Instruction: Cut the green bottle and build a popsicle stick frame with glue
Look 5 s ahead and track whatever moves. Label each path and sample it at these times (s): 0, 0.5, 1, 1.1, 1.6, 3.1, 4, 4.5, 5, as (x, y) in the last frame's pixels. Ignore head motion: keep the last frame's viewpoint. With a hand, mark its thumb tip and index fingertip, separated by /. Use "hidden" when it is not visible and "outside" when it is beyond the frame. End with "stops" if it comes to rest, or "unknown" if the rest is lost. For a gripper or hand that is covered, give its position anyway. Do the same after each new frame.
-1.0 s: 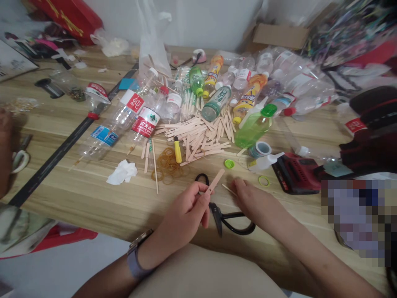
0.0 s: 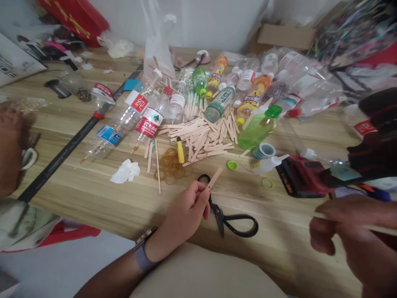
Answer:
flat wooden popsicle stick: (210, 185) (209, 186) (205, 182) (210, 185) (209, 187) (214, 187) (220, 201) (217, 195) (219, 194)
long round wooden skewer: hidden hidden (270, 211) (262, 212) (256, 221) (244, 211) (247, 235) (243, 225) (232, 208)
left hand: (208, 189)/(208, 198) (207, 190)/(207, 200) (200, 191)/(200, 194) (204, 194)/(204, 197) (204, 197)/(206, 199) (208, 200)/(213, 198) (211, 205)/(215, 211) (211, 200)/(215, 205) (216, 199)/(218, 199)

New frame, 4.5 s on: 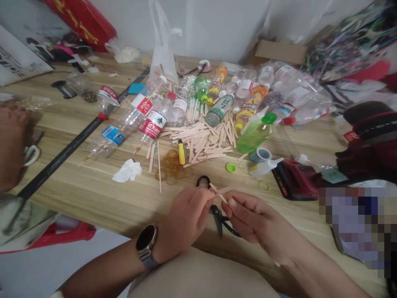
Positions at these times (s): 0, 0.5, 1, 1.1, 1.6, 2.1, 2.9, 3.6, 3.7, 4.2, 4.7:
flat wooden popsicle stick: (217, 193) (219, 192) (219, 208) (220, 212) (225, 216) (230, 227) (226, 207) (228, 208) (232, 219) (228, 201) (232, 210)
long round wooden skewer: (241, 221) (231, 206) (230, 215) (232, 218) (235, 223) (237, 236) (236, 215) (236, 218) (239, 233) (237, 212) (237, 224)
left hand: (211, 198)/(215, 203) (216, 196)/(218, 197) (214, 196)/(222, 209) (217, 199)/(225, 212) (223, 204)/(232, 220) (225, 210)/(235, 230) (225, 198)/(230, 210) (226, 199)/(225, 215) (229, 204)/(228, 220) (226, 202)/(235, 201) (225, 209)/(236, 208)
right hand: (223, 196)/(228, 215) (221, 198)/(216, 206) (220, 209)/(220, 227) (221, 211)/(221, 230) (224, 217)/(219, 228) (227, 228)/(227, 248) (233, 211)/(229, 220) (229, 214)/(231, 231) (230, 218)/(236, 241) (232, 208)/(227, 218) (230, 214)/(228, 233)

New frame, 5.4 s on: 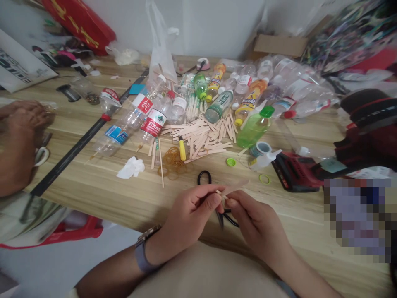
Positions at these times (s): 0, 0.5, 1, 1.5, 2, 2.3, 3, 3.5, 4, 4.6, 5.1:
flat wooden popsicle stick: (226, 192) (217, 195) (260, 184) (273, 174) (250, 166) (239, 178) (237, 197) (240, 206) (261, 182) stops
long round wooden skewer: (235, 204) (232, 210) (272, 216) (274, 210) (249, 195) (247, 201) (255, 213) (254, 223) (281, 203) (287, 208) (287, 208)
black scissors: (221, 214) (221, 214) (225, 206) (202, 200) (187, 173) (187, 173) (187, 173) (187, 173) (187, 173) (187, 173) (179, 183)
left hand: (220, 194)/(228, 190) (215, 198)/(221, 194) (237, 218)/(230, 214) (208, 212)/(207, 215) (202, 194)/(207, 198) (229, 182)/(232, 169) (233, 195)/(239, 194) (234, 201)/(242, 203) (196, 168)/(196, 164) (190, 154)/(191, 157) (157, 172)/(158, 180)
right hand: (230, 200)/(226, 212) (232, 210)/(224, 216) (271, 213)/(263, 220) (274, 204)/(261, 208) (248, 189)/(240, 198) (246, 197)/(241, 210) (253, 212)/(242, 208) (247, 214)/(238, 229) (275, 199)/(270, 204) (229, 196)/(225, 195) (203, 177)/(197, 179)

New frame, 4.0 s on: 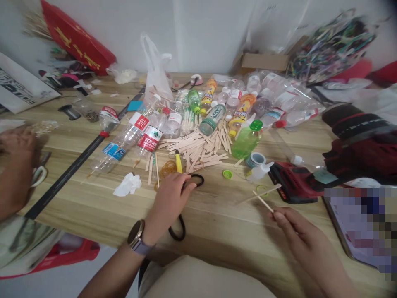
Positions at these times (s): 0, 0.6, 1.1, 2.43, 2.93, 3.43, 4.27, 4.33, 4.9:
long round wooden skewer: (279, 218) (261, 207) stops
black scissors: (180, 199) (180, 199) (179, 201) (225, 199) (226, 201) (227, 201) (240, 212) (241, 213) (227, 215)
flat wooden popsicle stick: hidden hidden (158, 178) (224, 218) (171, 216) (108, 213) (217, 219) stops
left hand: (192, 184)/(192, 179) (186, 168)/(188, 172) (152, 191)/(154, 198) (220, 228)/(212, 234) unknown
right hand: (272, 214)/(268, 219) (226, 213)/(223, 211) (200, 192)/(194, 194) (228, 191)/(218, 190) (229, 194)/(226, 200) (233, 200)/(231, 206) unknown

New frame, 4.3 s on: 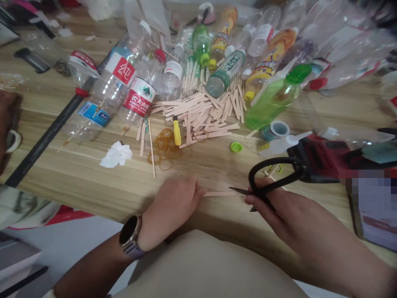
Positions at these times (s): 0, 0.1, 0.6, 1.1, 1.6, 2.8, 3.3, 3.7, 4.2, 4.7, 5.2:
black scissors: (252, 192) (252, 193) (234, 192) (232, 193) (229, 205) (231, 202) (224, 201) (222, 200) (221, 199) (223, 207) (226, 217)
left hand: (199, 188)/(193, 190) (196, 186)/(191, 189) (200, 214)/(205, 209) (199, 216)/(205, 209) (184, 215)/(192, 207) (174, 212)/(185, 207) (170, 206)/(178, 200) (168, 204)/(177, 199) (167, 204)/(175, 199) (167, 203)/(173, 200) (195, 197)/(198, 194)

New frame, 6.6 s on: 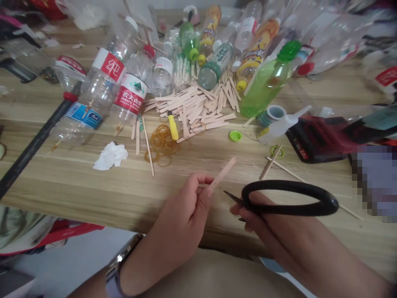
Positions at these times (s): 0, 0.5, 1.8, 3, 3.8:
black scissors: (248, 206) (240, 201) (239, 194) (238, 205) (241, 198)
flat wooden popsicle stick: (218, 180) (219, 181) (219, 171) (221, 177) (218, 177)
left hand: (208, 188)/(215, 188) (210, 192)/(219, 205) (197, 194)/(210, 190) (193, 209)/(207, 202) (193, 208)/(207, 207)
right hand: (251, 203)/(239, 210) (235, 201)/(237, 210) (219, 186)/(228, 216) (228, 198)/(231, 215) (227, 196)/(237, 228)

